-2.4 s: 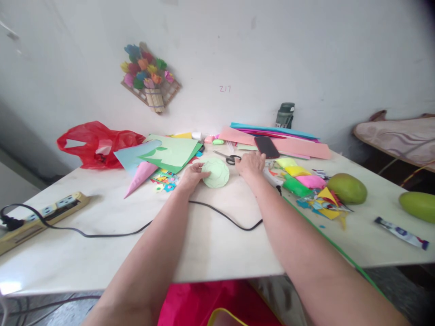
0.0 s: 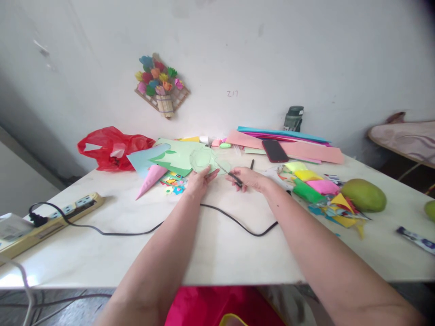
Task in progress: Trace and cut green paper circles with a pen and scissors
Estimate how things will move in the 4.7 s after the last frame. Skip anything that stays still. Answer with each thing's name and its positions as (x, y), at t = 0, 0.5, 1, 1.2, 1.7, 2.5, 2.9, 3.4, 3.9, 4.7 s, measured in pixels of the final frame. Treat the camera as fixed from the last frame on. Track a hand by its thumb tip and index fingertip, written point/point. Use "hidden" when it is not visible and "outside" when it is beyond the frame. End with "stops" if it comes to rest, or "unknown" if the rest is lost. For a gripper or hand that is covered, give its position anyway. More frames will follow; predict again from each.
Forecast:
light green paper circle: (203, 160) (207, 161) (207, 162) (208, 162) (207, 163) (208, 163) (208, 164) (207, 165) (208, 166) (212, 170)
left hand: (213, 166)/(209, 164) (215, 167)/(213, 163) (214, 167)/(213, 163) (214, 167)/(213, 162) (214, 167)/(213, 162) (214, 167)/(214, 163) (215, 168)/(215, 163) (215, 168)/(215, 162) (217, 169)/(214, 161) (202, 159)/(207, 161)
right hand: (223, 178)/(230, 180) (223, 178)/(229, 182) (223, 179)/(230, 183) (223, 179)/(229, 183) (225, 179)/(231, 182) (226, 180)/(230, 182) (225, 179)/(231, 182) (226, 178)/(231, 181) (227, 177)/(232, 180) (237, 179)/(237, 180)

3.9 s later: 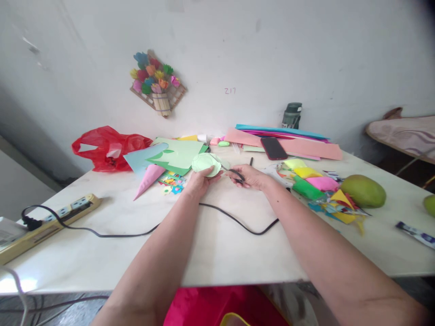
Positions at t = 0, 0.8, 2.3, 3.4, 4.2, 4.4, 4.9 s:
light green paper circle: (206, 165) (210, 168) (214, 178) (216, 178) stops
left hand: (215, 168)/(212, 159) (200, 158)/(205, 160) (216, 170)/(215, 170) (218, 170)/(218, 169) stops
right hand: (225, 176)/(231, 179) (236, 177)/(236, 178) (238, 181)/(234, 182) (237, 181)/(238, 181) (233, 180)/(237, 181) (230, 179)/(237, 181) (226, 179)/(233, 180)

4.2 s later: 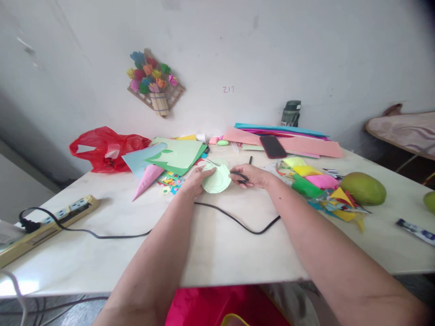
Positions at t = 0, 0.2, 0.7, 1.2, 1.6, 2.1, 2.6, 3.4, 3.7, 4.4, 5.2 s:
light green paper circle: (216, 177) (217, 178) (217, 177) (214, 176) (217, 181) (214, 166) (217, 171) (206, 162) stops
black-handled scissors: (231, 172) (231, 172) (229, 171) (230, 171) (230, 164) (235, 160) (235, 160) (230, 168) (229, 171) stops
left hand: (217, 169)/(217, 168) (217, 168)/(218, 167) (217, 168)/(217, 167) (216, 169)/(216, 168) (221, 177)/(220, 172) (216, 167)/(215, 161) (218, 171)/(218, 168) (208, 163)/(206, 159) stops
right hand: (232, 179)/(236, 180) (229, 178)/(236, 180) (225, 178)/(232, 179) (227, 176)/(233, 179) (227, 175)/(228, 170) (223, 164)/(230, 160) (228, 167)/(232, 160) (227, 169)/(233, 176) (226, 176)/(232, 180) stops

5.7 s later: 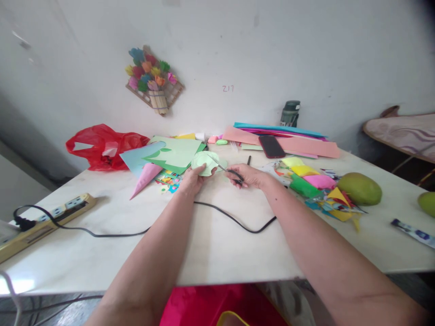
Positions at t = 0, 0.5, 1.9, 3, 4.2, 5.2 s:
light green paper circle: (205, 164) (206, 165) (210, 174) (214, 175) stops
left hand: (207, 165)/(205, 156) (208, 165)/(206, 157) (209, 165)/(209, 165) (214, 169)/(215, 167) stops

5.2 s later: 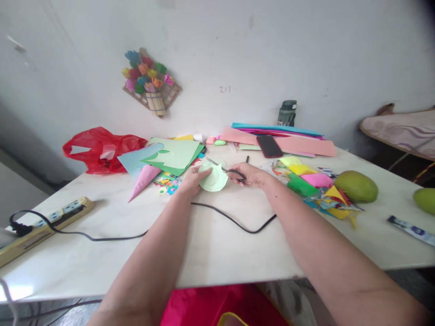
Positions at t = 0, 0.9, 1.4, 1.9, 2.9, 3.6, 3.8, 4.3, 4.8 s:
right hand: (225, 174)/(231, 178) (224, 173)/(225, 175) (227, 180)/(228, 183) (231, 183)/(230, 185) (231, 182)/(226, 184) (226, 181)/(227, 183) stops

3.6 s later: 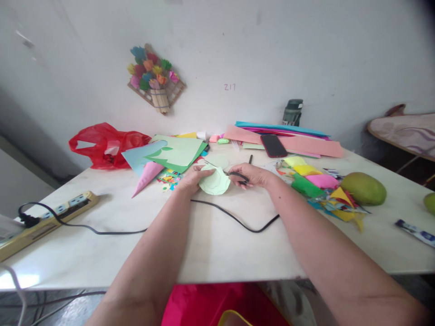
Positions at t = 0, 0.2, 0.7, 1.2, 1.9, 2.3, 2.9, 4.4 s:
light green paper circle: (215, 180) (214, 180) (217, 180) (218, 180) (218, 180) (221, 187) (214, 166) (207, 163)
black-handled scissors: (228, 173) (228, 173) (229, 172) (229, 172) (229, 169) (230, 163) (237, 156) (234, 168)
left hand: (215, 170)/(216, 171) (214, 167)/(215, 169) (215, 170)/(218, 170) (216, 169)/(217, 170) (218, 173)/(221, 169) (224, 180)/(221, 175) (213, 165)/(213, 163) (207, 163)/(205, 160)
right hand: (229, 179)/(230, 182) (228, 179)/(231, 182) (228, 178)/(230, 182) (227, 178)/(231, 182) (228, 173)/(231, 178) (228, 176)/(226, 168) (229, 163)/(232, 157) (232, 172)/(234, 178)

